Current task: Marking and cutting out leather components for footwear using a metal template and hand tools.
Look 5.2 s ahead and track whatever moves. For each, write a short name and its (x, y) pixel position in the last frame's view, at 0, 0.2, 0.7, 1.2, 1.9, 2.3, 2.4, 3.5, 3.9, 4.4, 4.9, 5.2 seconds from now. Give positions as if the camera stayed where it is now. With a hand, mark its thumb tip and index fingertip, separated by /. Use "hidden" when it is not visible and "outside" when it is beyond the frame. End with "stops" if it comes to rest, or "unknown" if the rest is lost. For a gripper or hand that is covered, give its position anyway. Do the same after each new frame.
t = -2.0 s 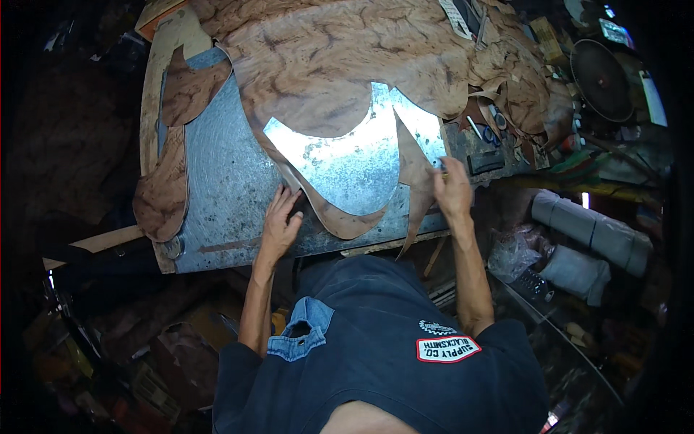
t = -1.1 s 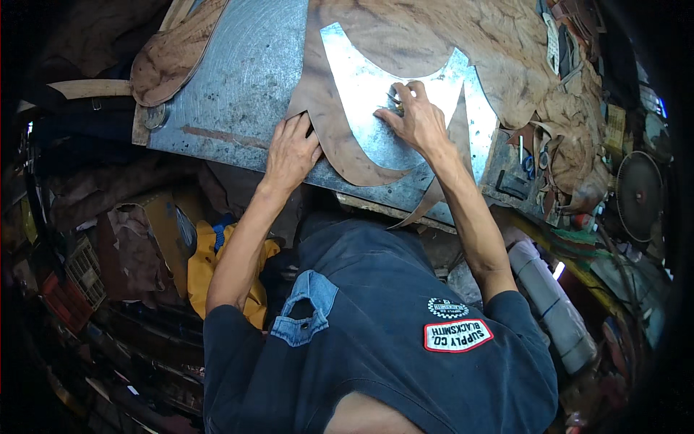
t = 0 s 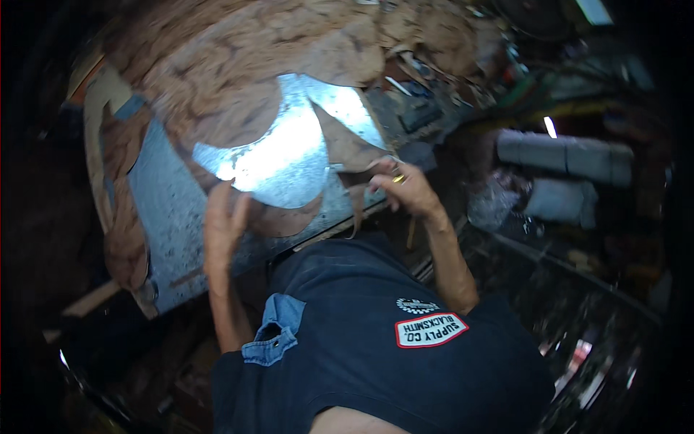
large curved metal template: (280, 161) (274, 159) (271, 163) (262, 181) (210, 170) (265, 186) (266, 182) (266, 191) (263, 194) (262, 195) (265, 187) (260, 193)
small leather cutting knife: (398, 179) (460, 177) (312, 150) (319, 173) (313, 204) (324, 187) (325, 185) (320, 183) (318, 187) (319, 185) (321, 181) (320, 192)
narrow leather scrap strip: (358, 174) (424, 164) hidden hidden hidden hidden hidden hidden hidden hidden hidden hidden
left hand: (245, 197)/(234, 183) (213, 183)/(192, 169) (232, 174)/(196, 154) (214, 177)/(190, 161) (127, 192)/(122, 178) (189, 166)/(187, 156) (195, 161)/(192, 151) (227, 188)/(196, 166) (228, 188)/(196, 165) (230, 192)/(201, 169) (228, 191)/(205, 172) (223, 205)/(201, 187)
right hand: (376, 182)/(372, 168) (445, 175)/(455, 165) (322, 151)/(332, 137) (325, 147)/(333, 140) (315, 185)/(316, 174) (324, 188)/(329, 172) (327, 185)/(332, 170) (329, 186)/(332, 165) (328, 188)/(331, 164) (330, 188)/(333, 165) (329, 186)/(332, 164) (324, 197)/(327, 174)

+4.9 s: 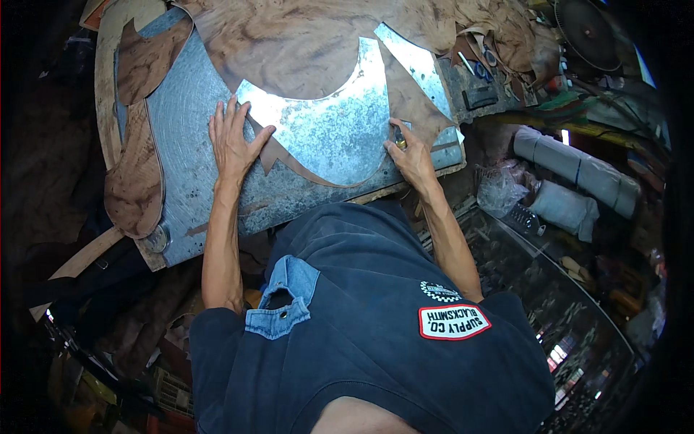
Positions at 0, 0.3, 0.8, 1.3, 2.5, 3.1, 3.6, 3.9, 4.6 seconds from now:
stack of cut brown leather pieces: (133, 182) (133, 182) (133, 182) (127, 188) (135, 179) (136, 177) (96, 197) (44, 172) (115, 138)
small leather cutting knife: (399, 139) (391, 151) (398, 142) (401, 142) (404, 142) (447, 71) (451, 80) stops
left hand: (270, 131)/(245, 106) (261, 146)/(238, 123) (248, 132)/(223, 113) (158, 144)/(125, 141) (162, 130)/(142, 126) (138, 126)/(134, 127) (97, 165)/(96, 145) (61, 170)/(54, 138) (103, 130)/(114, 108)
right hand: (387, 144)/(391, 122) (379, 154)/(383, 131) (389, 147)/(392, 124) (390, 148)/(392, 123) (398, 140)/(400, 118) (446, 78)/(455, 69) (394, 56)/(407, 37) (187, 150)/(171, 67) (242, 113)/(244, 81)

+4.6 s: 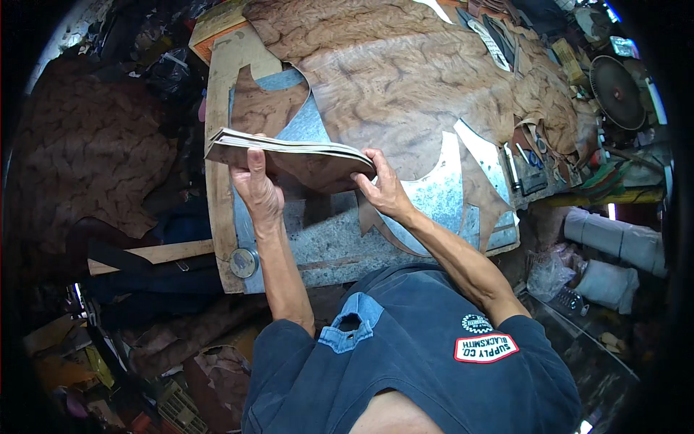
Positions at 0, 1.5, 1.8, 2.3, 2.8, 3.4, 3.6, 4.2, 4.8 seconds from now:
stack of cut brown leather pieces: (298, 161) (257, 172) (283, 171) (290, 167) (294, 169) (289, 173) (259, 178) (268, 199) (274, 199)
left hand: (253, 150)/(257, 137) (261, 165)/(255, 136) (305, 175)/(300, 158) (300, 172)/(283, 158) (294, 180)/(286, 167) (273, 181)/(270, 167) (255, 181)/(258, 162) (283, 181)/(282, 165) (283, 188)/(286, 170)
right hand: (354, 177)/(359, 152) (299, 166)/(273, 131) (314, 165)/(294, 127) (345, 179)/(347, 151) (350, 172)/(346, 151) (350, 182)/(346, 161) (334, 238)/(320, 199) (319, 223)/(308, 191) (324, 221)/(312, 197)

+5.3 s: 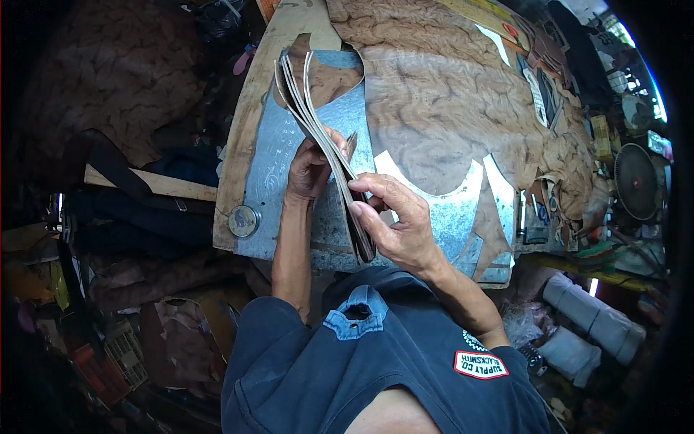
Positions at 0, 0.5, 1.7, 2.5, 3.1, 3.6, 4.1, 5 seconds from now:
large curved metal template: (447, 217) (447, 217) (447, 217) (457, 227) (447, 222) (445, 227) (441, 225) (439, 225)
stack of cut brown leather pieces: (332, 161) (335, 159) (277, 190) (268, 183) stops
small leather cutting knife: (522, 214) (522, 214) (522, 214) (523, 207) (486, 208) (482, 208) (482, 205) (484, 218)
left hand: (322, 157)/(329, 137) (316, 159)/(325, 142) (289, 166)/(291, 136) (386, 198)/(371, 167) (381, 200)/(369, 169) (378, 201)/(367, 167) (377, 201)/(368, 167) (385, 202)/(378, 174)
right hand: (363, 204)/(354, 182) (353, 224)/(353, 188) (357, 247)/(349, 238) (519, 214)/(525, 204) (475, 212)/(481, 195) (470, 212)/(475, 193) (470, 211)/(474, 193) (475, 223)/(476, 207)

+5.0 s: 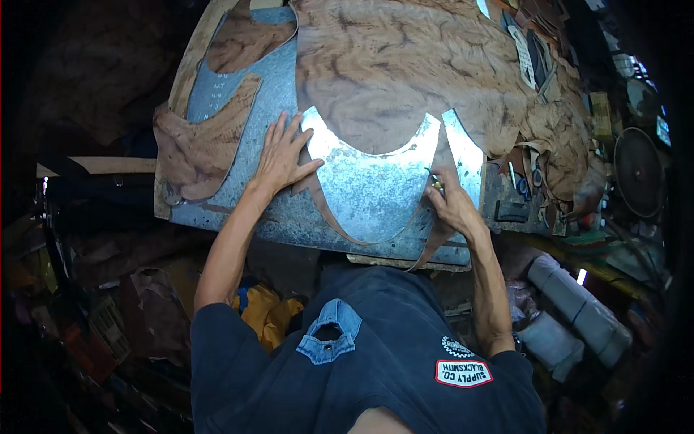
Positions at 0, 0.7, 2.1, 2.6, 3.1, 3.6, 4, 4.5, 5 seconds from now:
small leather cutting knife: (437, 182) (292, 130) (289, 179) (309, 226) (330, 240) (343, 250) (354, 254) (374, 250) (379, 247)
left hand: (319, 162)/(311, 130) (374, 128)/(350, 112) (325, 145)/(328, 140) (326, 162)/(327, 142) (362, 208)/(361, 163) (359, 214)/(356, 166) (358, 211)/(356, 162) (357, 211)/(354, 166) (369, 231)/(364, 166)
right hand: (429, 188)/(433, 170) (314, 132)/(314, 119) (330, 178)/(332, 169) (352, 228)/(352, 216) (356, 233)/(354, 223) (371, 245)/(366, 235) (375, 250)/(369, 239) (396, 245)/(387, 237) (399, 246)/(388, 236)

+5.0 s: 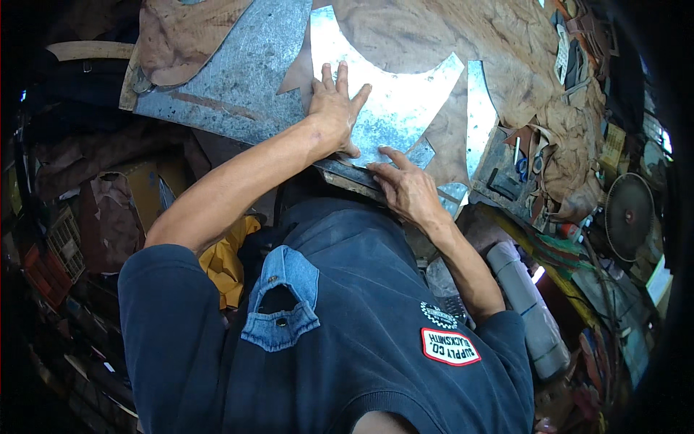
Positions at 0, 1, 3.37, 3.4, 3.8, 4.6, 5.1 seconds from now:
small leather cutting knife: (371, 171) (333, 148) (330, 12) (330, 11) (332, 10) (353, 4) (344, 26)
left hand: (353, 156)/(365, 85) (356, 105)/(351, 82) (340, 74)/(336, 34) (339, 74)/(337, 34) (339, 76)/(335, 37) (339, 75)/(334, 36) (342, 91)/(333, 38)
right hand: (383, 180)/(373, 166) (336, 160)/(342, 144) (337, 10)/(331, 7) (337, 10)/(331, 8) (340, 10)/(333, 7) (361, 6)/outside (342, 28)/(346, 17)

